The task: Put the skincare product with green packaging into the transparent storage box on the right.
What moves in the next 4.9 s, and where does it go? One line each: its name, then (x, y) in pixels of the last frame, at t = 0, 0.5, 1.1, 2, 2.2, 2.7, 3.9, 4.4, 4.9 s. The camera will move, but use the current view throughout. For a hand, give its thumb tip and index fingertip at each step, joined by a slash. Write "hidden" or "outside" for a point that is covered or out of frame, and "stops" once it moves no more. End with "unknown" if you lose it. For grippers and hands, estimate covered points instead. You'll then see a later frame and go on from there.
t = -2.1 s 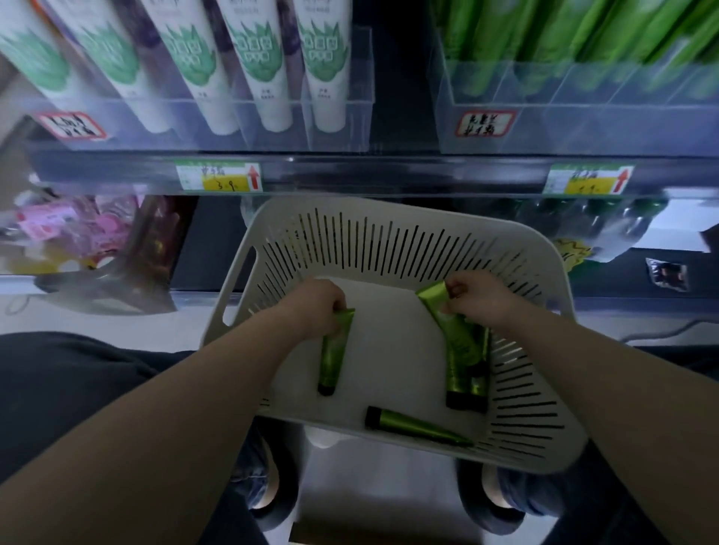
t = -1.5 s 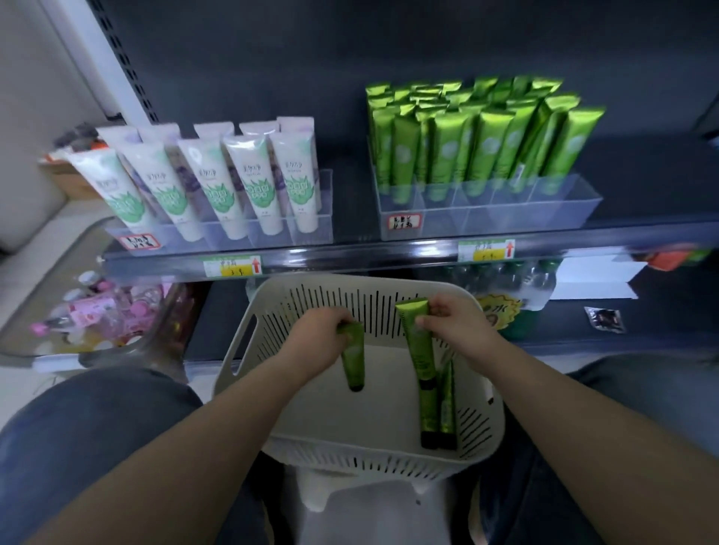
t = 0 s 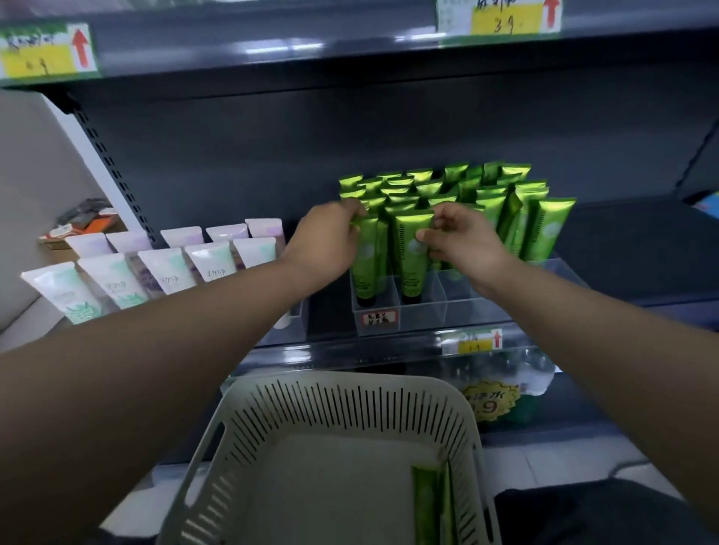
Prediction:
shiny green tube with black cap: (426, 506) (426, 506) (426, 506) (426, 506) (426, 506) (426, 506) (424, 531) outside outside
shiny green tube with black cap: (447, 503) (447, 503) (447, 503) (447, 503) (447, 503) (447, 503) (450, 531) (448, 537) (446, 542)
left hand: (352, 223)/(362, 210) (353, 238)/(365, 222) (362, 250)/(367, 203) (342, 370)/(334, 291) (338, 410)/(332, 332) (338, 477)/(332, 404) (422, 488)/(420, 442) (422, 489)/(424, 468) (416, 495)/(412, 490)
right hand: (416, 232)/(426, 219) (410, 244)/(415, 234) (415, 256)/(414, 205) (387, 378)/(395, 295) (387, 420)/(392, 337) (399, 475)/(391, 405) (444, 485)/(443, 478) unknown

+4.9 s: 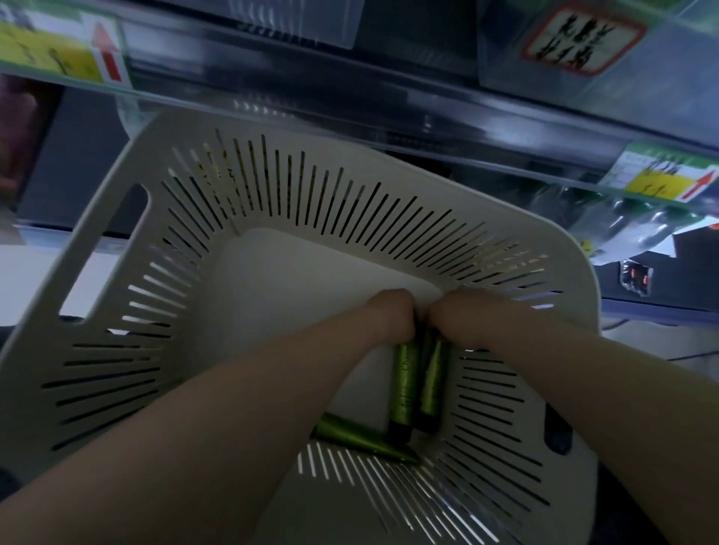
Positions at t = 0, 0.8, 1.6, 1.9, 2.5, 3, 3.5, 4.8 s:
shiny green tube with black cap: (403, 384) (392, 371) (398, 357) (446, 348) outside outside outside outside
shiny green tube with black cap: (433, 380) (425, 374) (443, 373) (494, 362) outside outside outside outside
left hand: (413, 333)/(405, 324) (391, 331)/(389, 326) (420, 329)/(428, 327) (485, 310)/(494, 304) outside unknown
right hand: (445, 323)/(442, 321) (425, 338)/(421, 324) (482, 356)/(458, 346) (560, 346)/(537, 329) outside unknown

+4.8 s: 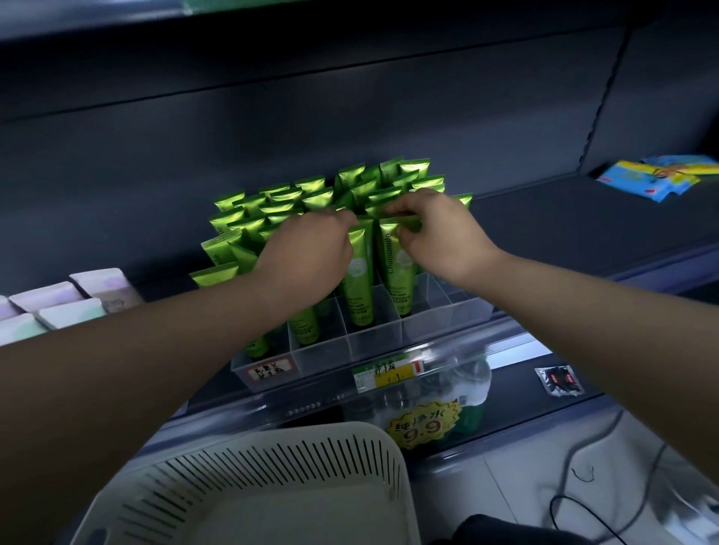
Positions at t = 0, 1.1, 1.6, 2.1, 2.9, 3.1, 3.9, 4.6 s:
shiny green tube with black cap: (397, 267) (402, 252) stops
left hand: (345, 231)/(352, 222) (332, 340)/(314, 238) (287, 504)/(256, 386) outside/(251, 482) outside outside outside outside
right hand: (402, 227)/(384, 207) (339, 362)/(322, 253) (313, 543)/(286, 417) outside/(289, 522) outside outside outside (297, 513)/(313, 541)

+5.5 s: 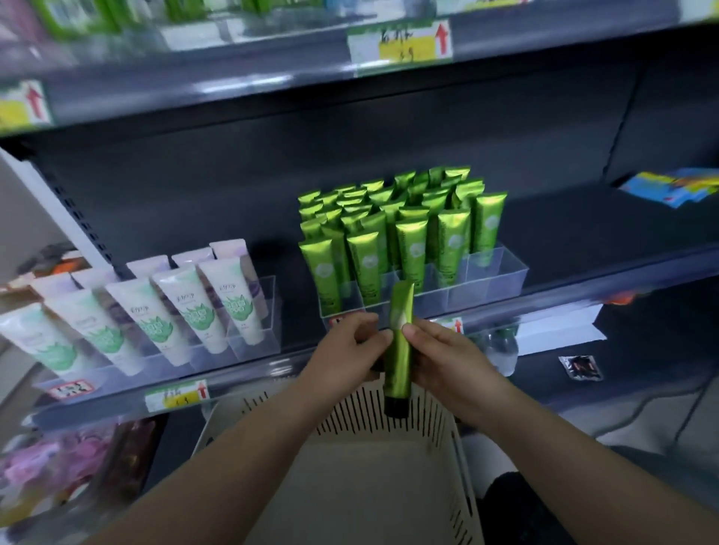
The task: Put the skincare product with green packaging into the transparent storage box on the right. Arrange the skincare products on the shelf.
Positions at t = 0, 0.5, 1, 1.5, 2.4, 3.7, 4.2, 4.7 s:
shiny green tube with black cap: (399, 346) (465, 280) (505, 226) (503, 220) (492, 240) (493, 234) (493, 234) hidden
left hand: (390, 326)/(386, 313) (461, 264)/(468, 253) (504, 219)/(506, 205) (499, 217)/(501, 201) (489, 232)/(483, 214) (419, 260)/(417, 212) (309, 328)/(295, 270) (206, 409)/(205, 361)
right hand: (405, 327)/(383, 330) (473, 264)/(458, 255) (515, 219)/(503, 207) (514, 216)/(507, 200) (504, 230)/(499, 216) (425, 250)/(442, 199) (338, 327)/(347, 272) (283, 431)/(291, 376)

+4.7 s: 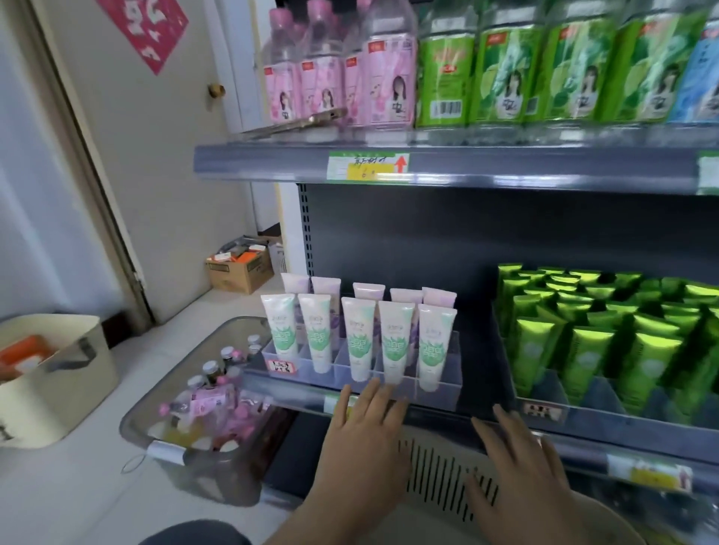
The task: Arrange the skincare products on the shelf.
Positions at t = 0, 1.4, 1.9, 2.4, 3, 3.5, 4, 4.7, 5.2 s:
left hand: (408, 444)/(408, 396) (279, 299)/(287, 268) (272, 296)/(290, 286) (272, 289)/(292, 281) (272, 295)/(295, 284) (273, 293)/(293, 277) (289, 256)/(306, 240) (294, 280)/(306, 275) (296, 279)/(308, 275)
right hand: (461, 502)/(474, 445) (308, 309)/(302, 280) (307, 295)/(306, 298) (309, 294)/(308, 295) (309, 294)/(307, 297) (309, 296)/(307, 288) (321, 270)/(316, 257) (328, 284)/(325, 282) (333, 282)/(327, 282)

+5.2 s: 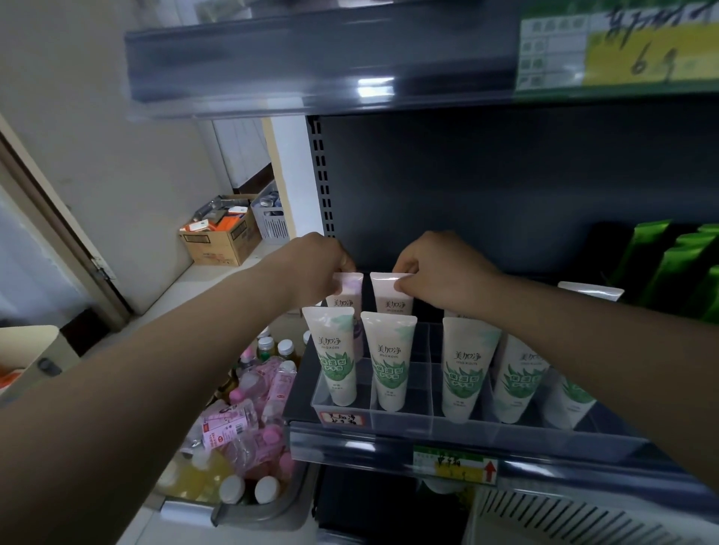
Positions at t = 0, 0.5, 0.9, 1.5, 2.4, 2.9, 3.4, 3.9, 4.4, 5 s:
white tube with green leaf print: (465, 369) (465, 369) (465, 369) (465, 369) (465, 369) (465, 369) (460, 366) (456, 366) (444, 361) (446, 361)
white tube with green leaf print: (519, 378) (519, 378) (519, 378) (519, 378) (519, 378) (519, 378) (513, 366) (505, 365) stops
pale pink tube with purple print: (347, 300) (373, 311) (373, 311) hidden hidden hidden hidden hidden hidden hidden
pale pink tube with purple print: (392, 298) (420, 321) stops
pale pink tube with purple print: (480, 300) (480, 300) (480, 300) (484, 304) (462, 299) (460, 298) (467, 293) (474, 287) stops
pale pink tube with purple print: (535, 304) (535, 304) (535, 304) (531, 305) (521, 300) (534, 301) stops
left hand: (340, 279)/(354, 268) (350, 261)/(373, 239) (477, 286)/(480, 260) (464, 296)/(472, 291) (441, 287)/(444, 286) (443, 280)/(456, 276) (505, 313)/(505, 303) (474, 336)/(495, 308) (458, 331)/(476, 311) (465, 337)/(488, 300)
right hand: (404, 282)/(391, 280) (426, 257)/(416, 241) (504, 277)/(490, 261) (520, 300)/(509, 295) (508, 293)/(497, 291) (517, 277)/(498, 249) (542, 307)/(516, 286) (530, 333)/(516, 326) (524, 330)/(518, 329) (539, 336)/(522, 301)

